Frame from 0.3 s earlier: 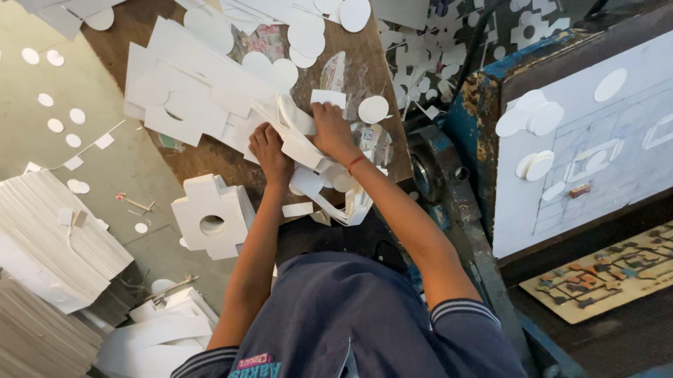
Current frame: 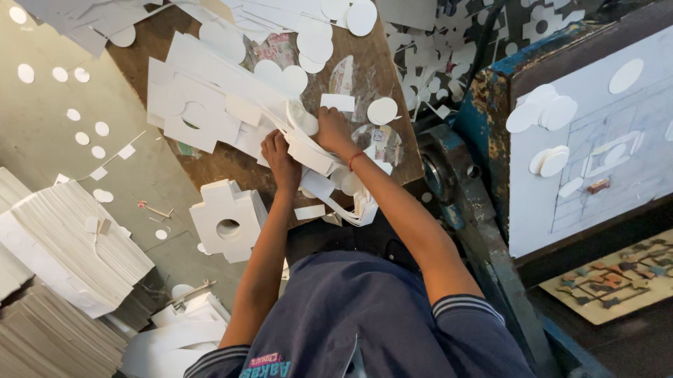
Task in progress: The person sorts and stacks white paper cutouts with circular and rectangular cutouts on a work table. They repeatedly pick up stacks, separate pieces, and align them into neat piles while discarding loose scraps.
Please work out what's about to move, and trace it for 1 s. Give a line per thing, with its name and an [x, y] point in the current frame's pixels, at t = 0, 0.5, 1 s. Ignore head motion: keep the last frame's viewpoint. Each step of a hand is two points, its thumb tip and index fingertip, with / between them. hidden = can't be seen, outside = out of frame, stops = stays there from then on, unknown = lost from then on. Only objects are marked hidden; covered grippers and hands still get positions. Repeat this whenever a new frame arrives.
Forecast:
left hand: [295, 141]/[286, 128] [289, 142]/[285, 132] [263, 133]/[268, 112]
right hand: [298, 134]/[319, 111] [298, 127]/[316, 109] [297, 139]/[304, 126]

